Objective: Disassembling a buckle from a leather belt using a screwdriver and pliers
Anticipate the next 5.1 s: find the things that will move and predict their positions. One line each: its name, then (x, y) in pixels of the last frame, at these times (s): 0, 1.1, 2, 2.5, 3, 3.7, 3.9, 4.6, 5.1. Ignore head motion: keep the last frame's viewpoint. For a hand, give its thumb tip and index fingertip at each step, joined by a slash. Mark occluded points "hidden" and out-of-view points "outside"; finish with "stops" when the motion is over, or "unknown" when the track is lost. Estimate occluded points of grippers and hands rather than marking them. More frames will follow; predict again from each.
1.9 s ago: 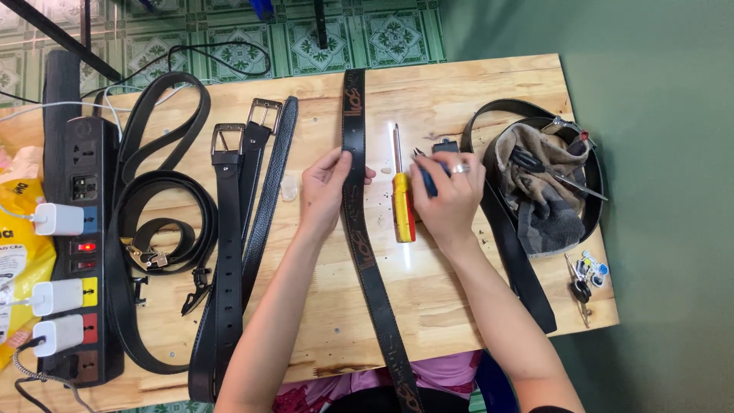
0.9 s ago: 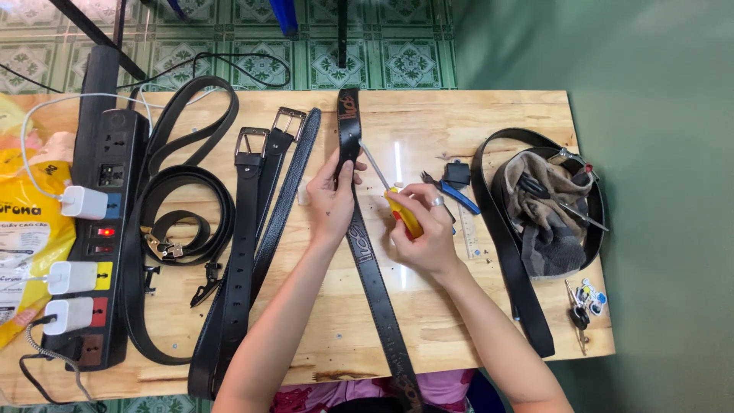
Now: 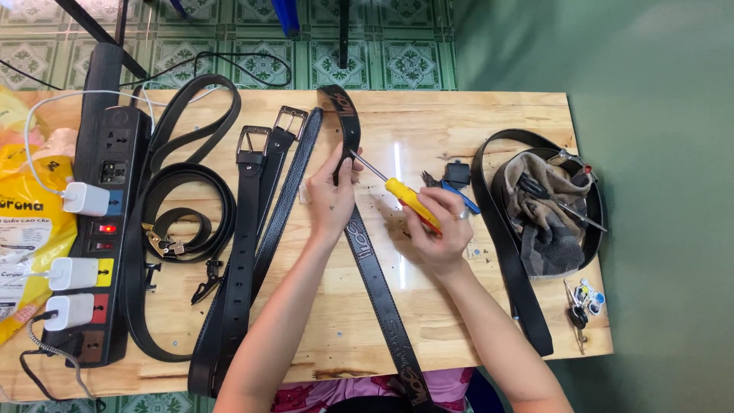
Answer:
black leather belt with orange lettering: (358, 239) (359, 243) (360, 248) (349, 253) (352, 249) (349, 250) (348, 248) (349, 242) (348, 240)
yellow and red screwdriver: (397, 189) (401, 190) (385, 172) (376, 181) stops
left hand: (347, 159)/(351, 138) (354, 166)/(363, 146) (378, 171)/(375, 152) (377, 164)/(380, 179) (370, 163)/(373, 170) (364, 159)/(369, 162) (365, 159)/(371, 162) (361, 156)/(369, 163) (359, 152)/(371, 156)
right hand: (404, 204)/(417, 195) (406, 204)/(419, 205) (395, 197)/(402, 176) (387, 207)/(391, 184) (386, 208)/(388, 185) (389, 207)/(389, 184) (387, 210)/(389, 190) (397, 204)/(392, 196) (397, 207)/(396, 196)

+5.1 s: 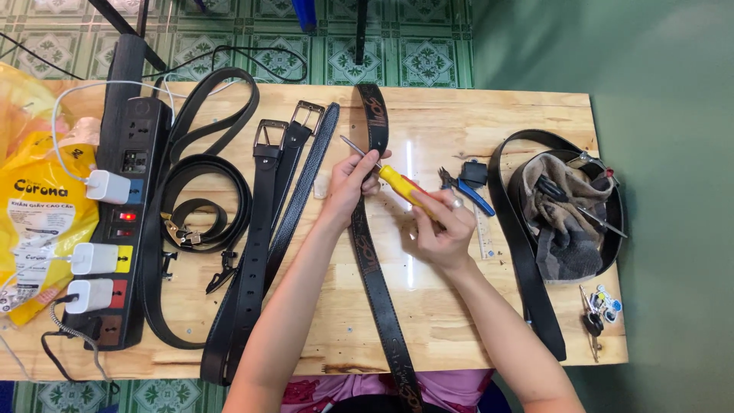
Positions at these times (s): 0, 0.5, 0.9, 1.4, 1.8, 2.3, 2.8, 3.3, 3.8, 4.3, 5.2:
yellow and red screwdriver: (392, 178) (396, 179) (399, 185) (401, 186) (399, 186) (405, 190) (407, 191) (401, 195) (387, 204) (398, 201) (398, 206)
left hand: (377, 150)/(389, 154) (361, 146)/(388, 153) (378, 150)/(394, 173) (373, 150)/(394, 158) (371, 148)/(392, 155) (368, 148)/(392, 158) (370, 148)/(392, 156) (367, 146)/(388, 152) (367, 145)/(389, 153) (363, 145)/(383, 151) (361, 144)/(383, 153)
right hand: (413, 206)/(412, 195) (423, 206)/(430, 189) (409, 201)/(420, 177) (405, 204)/(424, 186) (401, 205)/(412, 200) (414, 206)/(421, 200) (425, 202)/(426, 203) (407, 216)/(410, 208) (389, 237)/(378, 249) (406, 230)/(405, 227) (411, 238)/(408, 231)

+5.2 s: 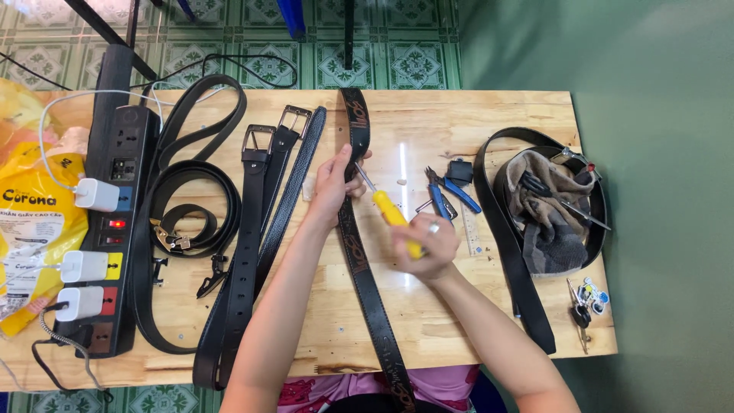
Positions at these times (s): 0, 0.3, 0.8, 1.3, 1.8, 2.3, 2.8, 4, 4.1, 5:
yellow and red screwdriver: (384, 205) (403, 194) (413, 191) (388, 206) (378, 215) (399, 201) (416, 192) (380, 217) (394, 208) (436, 185)
right hand: (398, 236)/(395, 230) (426, 206)/(426, 201) (443, 199)/(439, 196) (399, 243)/(400, 232) (382, 253)/(378, 250) (421, 222)/(413, 217) (456, 197)/(448, 187) (387, 264)/(380, 256) (418, 241)/(413, 230) (487, 189)/(475, 178)

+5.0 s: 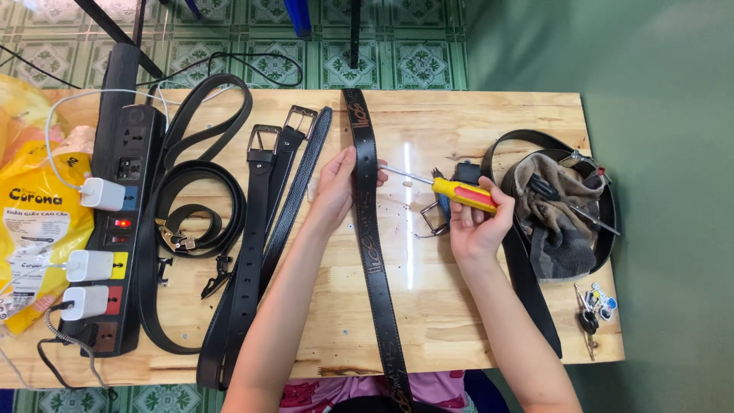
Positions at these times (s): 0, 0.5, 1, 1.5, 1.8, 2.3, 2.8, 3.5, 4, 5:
black leather belt with orange lettering: (369, 241) (370, 242) (370, 240) (367, 242) (362, 241) (358, 241) (358, 241) (356, 242) (349, 244) (343, 249)
yellow and red screwdriver: (442, 187) (440, 195) (456, 172) (435, 182) (427, 195) (419, 198) (410, 204) (417, 198) (424, 203) (428, 207)
left hand: (352, 146)/(368, 152) (352, 147)/(369, 154) (351, 144)/(368, 154) (352, 148)/(364, 154) (355, 144)/(373, 151) (358, 145)/(376, 156) (360, 148)/(375, 157) (341, 143)/(365, 153) (363, 165)/(366, 166) (369, 172)/(367, 176)
right hand: (493, 192)/(482, 181) (502, 200)/(484, 203) (498, 200)/(488, 196) (456, 209)/(456, 205) (462, 228)/(456, 219) (457, 229)/(452, 219) (431, 240)/(437, 227) (463, 227)/(462, 216) (472, 234)/(474, 224) (470, 238)/(473, 228)

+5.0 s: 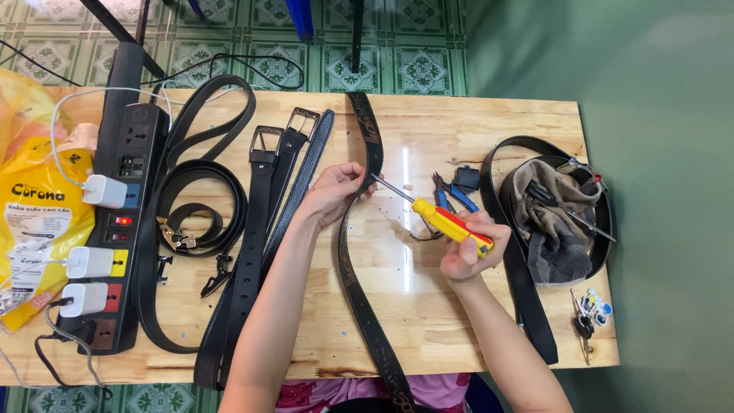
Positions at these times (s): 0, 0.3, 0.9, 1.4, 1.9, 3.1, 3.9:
black leather belt with orange lettering: (343, 250) (342, 251) (355, 245) (355, 243) (356, 244) (361, 243) (350, 240)
yellow and red screwdriver: (428, 210) (428, 211) (409, 205) (405, 204) (410, 202) (407, 199) (411, 190)
left hand: (370, 174)/(368, 178) (371, 176)/(368, 181) (360, 163)/(362, 166) (359, 159)/(362, 167) (364, 164)/(363, 151) (351, 164)/(363, 151) (355, 155)/(362, 152)
right hand: (469, 241)/(472, 232) (473, 238)/(473, 230) (437, 240)/(442, 231) (432, 241)/(438, 229) (438, 235)/(442, 223) (432, 230)/(439, 217) (456, 207)/(453, 199)

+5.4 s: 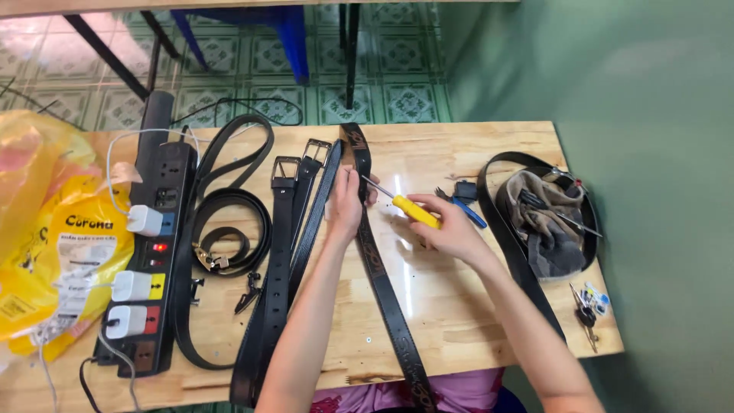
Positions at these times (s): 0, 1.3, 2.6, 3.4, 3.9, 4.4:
black leather belt with orange lettering: (372, 258) (380, 274) (389, 255) (393, 250) (368, 258) (377, 258)
yellow and red screwdriver: (403, 203) (427, 226) (427, 303) (426, 239) stops
left hand: (353, 170)/(360, 173) (406, 196)/(414, 204) (382, 169)/(398, 196) (382, 175)/(385, 181) (389, 190)/(408, 179) (400, 200)/(414, 182)
right hand: (412, 228)/(407, 197) (433, 249)/(413, 223) (429, 329)/(428, 290) (422, 255)/(431, 236) (441, 210)/(456, 204) (452, 197)/(461, 197)

